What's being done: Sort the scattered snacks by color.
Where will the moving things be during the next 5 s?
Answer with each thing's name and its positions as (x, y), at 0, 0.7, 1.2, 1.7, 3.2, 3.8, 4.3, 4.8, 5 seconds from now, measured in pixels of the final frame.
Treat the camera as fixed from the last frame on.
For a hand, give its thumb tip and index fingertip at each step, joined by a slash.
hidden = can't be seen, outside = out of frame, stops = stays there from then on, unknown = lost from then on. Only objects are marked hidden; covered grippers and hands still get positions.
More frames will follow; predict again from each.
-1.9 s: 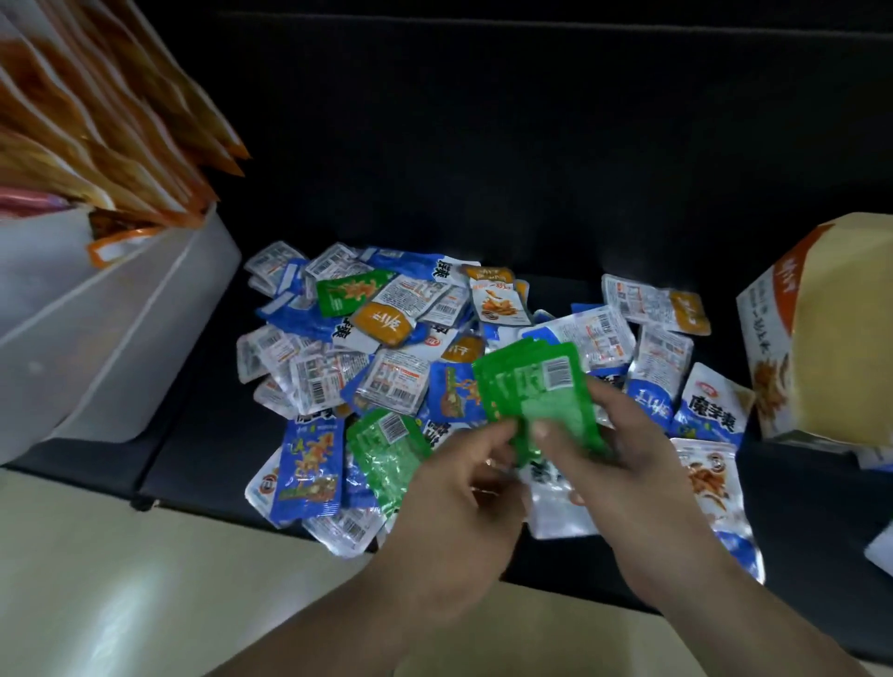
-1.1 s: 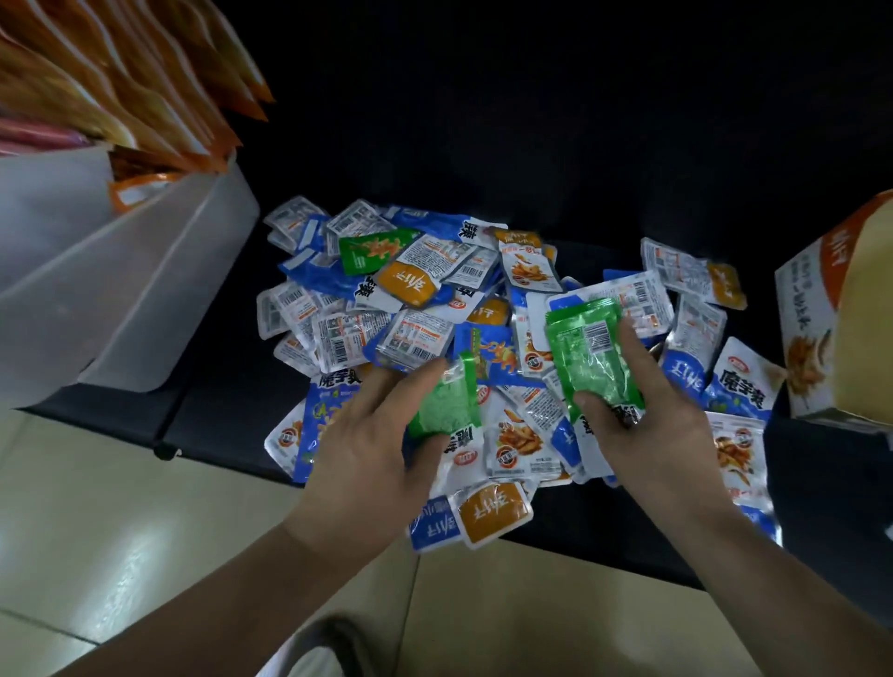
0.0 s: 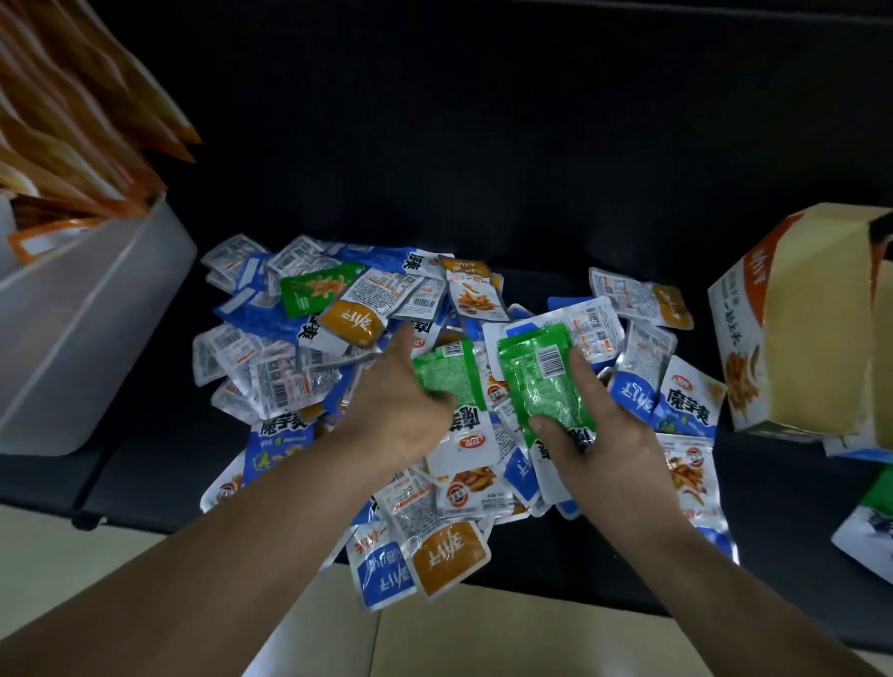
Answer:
bunch of green snack packets: (547, 391) (639, 405) (874, 479) outside outside outside hidden hidden hidden
green and white konjac packet: (456, 402) (567, 419) outside outside outside outside hidden hidden hidden
blue and white konjac packet: hidden (599, 356) (886, 488) outside outside outside hidden hidden hidden
left hand: (454, 392)/(407, 313) (553, 421)/(543, 381) (857, 551)/outside outside (815, 559)/(862, 531) (585, 488)/(611, 449) (331, 411)/(296, 344) (368, 462)/(317, 376) (384, 463)/(346, 385)
right hand: (536, 418)/(577, 345) (635, 409)/(644, 352) outside outside (890, 576)/outside (715, 528)/(703, 537) (396, 407)/(405, 331) (286, 402)/(287, 293) (348, 443)/(343, 312)

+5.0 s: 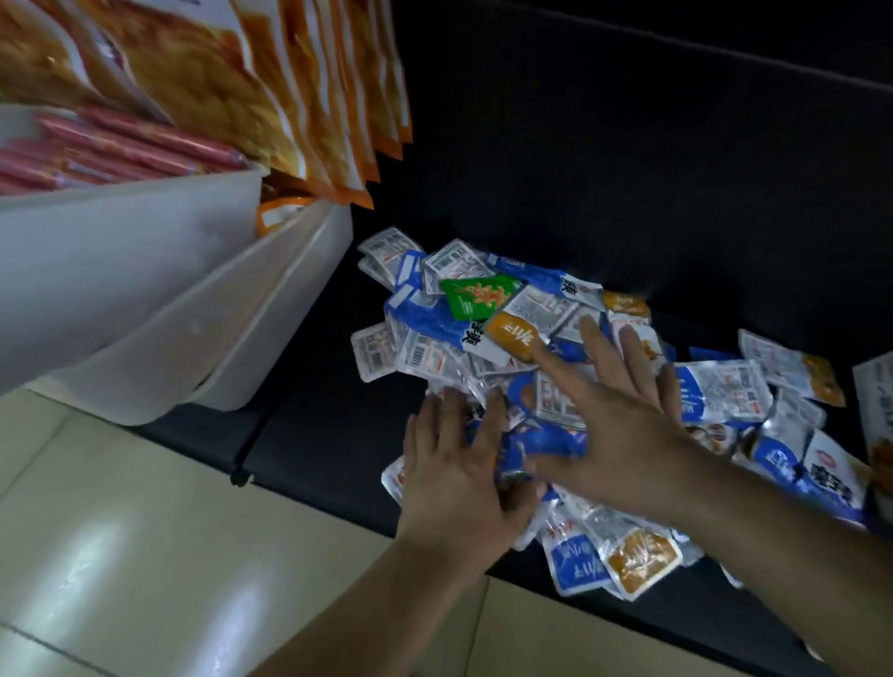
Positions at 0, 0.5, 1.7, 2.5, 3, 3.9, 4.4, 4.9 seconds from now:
orange and silver snack packet: (527, 321) (527, 321) hidden (433, 376) (416, 347) (379, 282) (406, 272) (406, 272)
blue and silver snack packet: hidden hidden (508, 327) (508, 327) (508, 327) (508, 327) (511, 340) (463, 366)
green konjac packet with yellow corner: (480, 296) (480, 296) (552, 339) (550, 349) (549, 341) (558, 355) (567, 366) (564, 369)
left hand: (540, 483)/(499, 398) (507, 531)/(476, 452) (539, 426)/(522, 356) (454, 434)/(463, 389) (447, 351)/(451, 315) (368, 313)/(367, 311) (502, 323)/(495, 328) (430, 364)/(435, 369)
right hand: (520, 460)/(533, 333) (582, 514)/(591, 398) (522, 471)/(557, 332) (524, 468)/(550, 354) (498, 432)/(520, 305) (502, 433)/(507, 334) (520, 435)/(525, 334) (514, 449)/(537, 311)

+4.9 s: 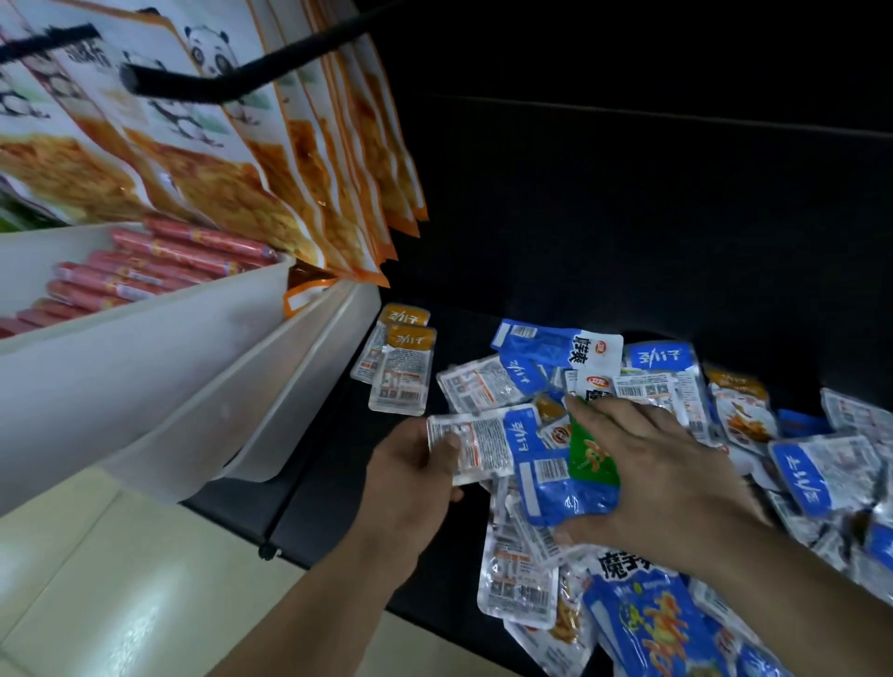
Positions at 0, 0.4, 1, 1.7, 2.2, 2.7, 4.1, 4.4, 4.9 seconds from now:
blue and silver snack packet: (481, 441) (498, 448) (414, 390) (417, 398) stops
orange and silver snack packet: hidden (460, 405) (387, 366) (391, 366) (391, 366) hidden hidden hidden hidden
orange and white snack packet: hidden hidden hidden (665, 416) (457, 413) (382, 396) stops
blue and silver snack packets: hidden hidden (667, 382) (667, 382) (667, 382) (660, 395) (763, 389) (688, 456) (824, 524)
orange and white snack packet bunch: hidden hidden hidden hidden hidden hidden (579, 402) (572, 394) (615, 540)
green konjac packet with yellow corner: (593, 440) (586, 438) (602, 443) (612, 430) (608, 425) (611, 436) (657, 458) stops
left hand: (453, 434)/(459, 438) (491, 452)/(475, 406) (394, 415)/(377, 396) (587, 486)/(554, 441) (451, 433)/(448, 420) (540, 437)/(550, 447) (576, 411)/(557, 419) (590, 428)/(572, 386) (617, 546)/(605, 588)
right hand: (542, 531)/(560, 378) (535, 533)/(544, 398) (562, 499)/(569, 398) (723, 471)/(705, 451) (600, 471)/(596, 432) (638, 464)/(676, 478) (762, 396)/(788, 375) (692, 458)/(711, 427) (819, 511)/(834, 494)

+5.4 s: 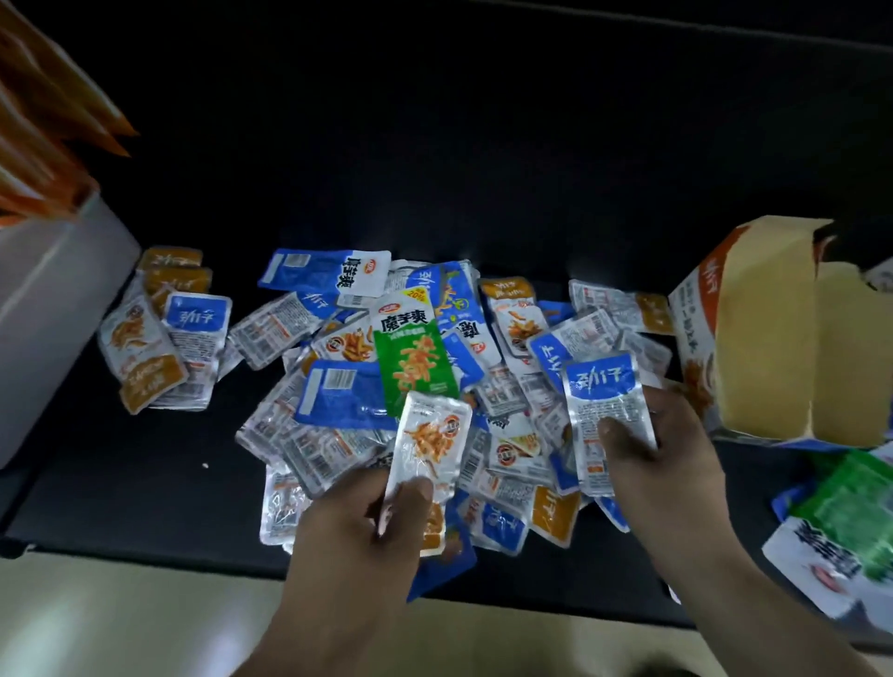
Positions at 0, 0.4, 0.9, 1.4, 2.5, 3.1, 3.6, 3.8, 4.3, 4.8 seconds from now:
blue and silver snack packets: (608, 419) (629, 423) (606, 419) (529, 377) (395, 385) (406, 382) (258, 368) (224, 366) (153, 384) (29, 410)
orange and white snack packet bunch: (426, 463) (515, 442) (520, 393) (390, 394) (343, 400) (349, 396) (131, 353) (122, 355) (146, 357) (146, 357)
left hand: (421, 478)/(431, 499) (514, 452)/(518, 490) (543, 425)/(532, 392) (423, 436)/(417, 394) (322, 405)/(345, 395) (348, 408)/(329, 375) (105, 358)/(80, 337) (87, 361)/(71, 326) (131, 462)/(76, 377) (167, 482)/(169, 417)
right hand: (611, 418)/(618, 389) (624, 423)/(633, 394) (604, 423)/(607, 402) (528, 390)/(550, 371) (398, 386)/(453, 298) (422, 396)/(457, 311) (278, 371)/(328, 282) (247, 371)/(298, 286) (205, 397)/(210, 316) (224, 388)/(196, 373)

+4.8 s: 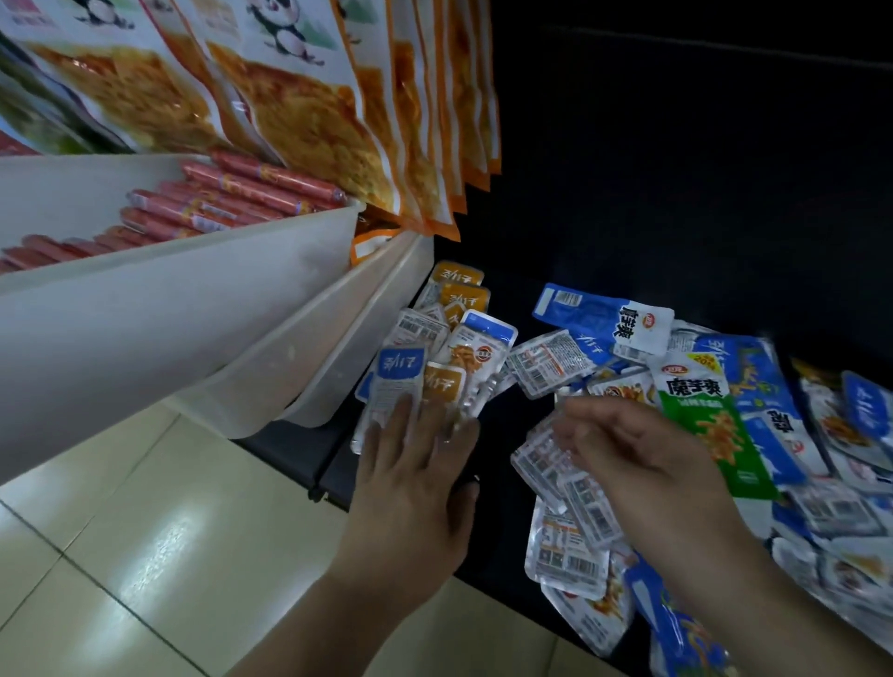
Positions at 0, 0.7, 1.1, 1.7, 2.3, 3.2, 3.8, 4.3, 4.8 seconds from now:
blue and silver snack packets: (392, 394) (445, 412) stops
orange and silver snack packets: hidden (586, 427) (615, 434) (522, 424) (428, 346) (502, 371) stops
orange and silver snack packets: hidden hidden hidden (614, 542) (614, 542) (625, 467) (554, 420) (627, 499) (436, 371)
left hand: (458, 485)/(464, 425) (585, 480)/(613, 457) (590, 461)/(575, 467) (527, 456)/(521, 424) (441, 372)/(422, 343) (604, 479)/(583, 425) (540, 423)/(532, 414) (610, 508)/(607, 432) (429, 370)/(417, 346)
right hand: (571, 427)/(557, 408) (688, 546)/(693, 455) (737, 542)/(703, 470) (671, 453)/(660, 414) (677, 502)/(676, 458) (702, 555)/(700, 515) (688, 545)/(693, 473) (645, 466)/(641, 415) (646, 453)/(639, 431)

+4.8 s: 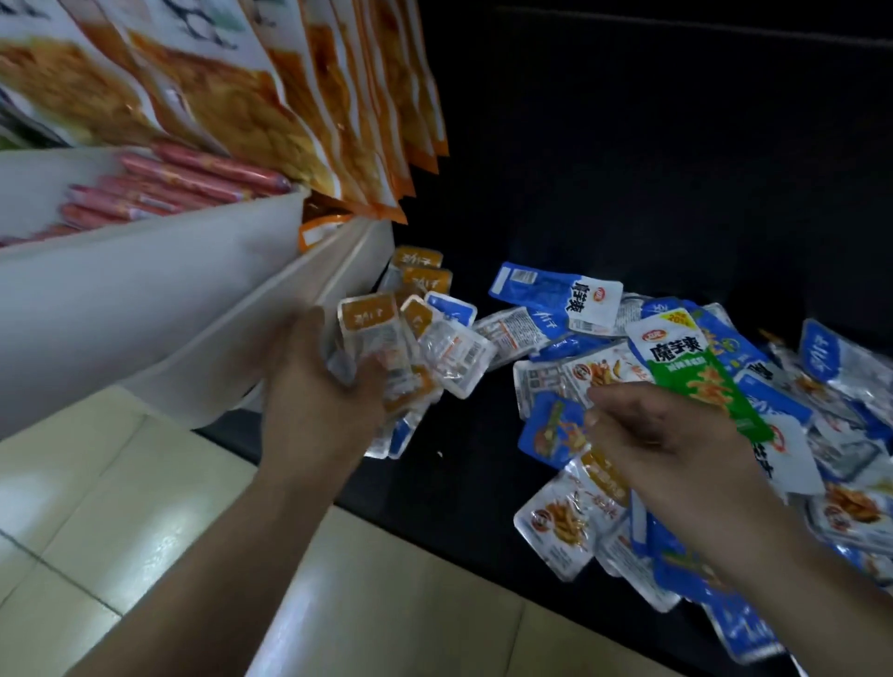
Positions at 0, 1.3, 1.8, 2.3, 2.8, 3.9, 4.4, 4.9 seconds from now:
orange and silver snack packets: (380, 349) (414, 344) stops
blue and white konjac packet: (557, 296) (557, 296) (577, 303) (575, 254) (575, 283) (715, 380) (727, 397) (701, 396)
small blue and white snack packet: (518, 332) hidden hidden (569, 328) (578, 389) (399, 348) stops
blue and silver snack packet: hidden hidden hidden (650, 294) (650, 294) (650, 294) (645, 306) (645, 324)
left hand: (383, 352)/(368, 328) (528, 372)/(548, 311) (520, 330)/(543, 300) (559, 307)/(560, 305) (558, 349)/(570, 335) (558, 397)/(570, 301) (569, 352)/(576, 304) (581, 356)/(575, 352)
right hand: (587, 417)/(580, 396) (594, 417)/(604, 351) (609, 415)/(607, 349) (604, 409)/(607, 348) (617, 342)/(618, 367) (730, 362)/(753, 359) (741, 395)/(728, 358) (715, 413)/(716, 378)

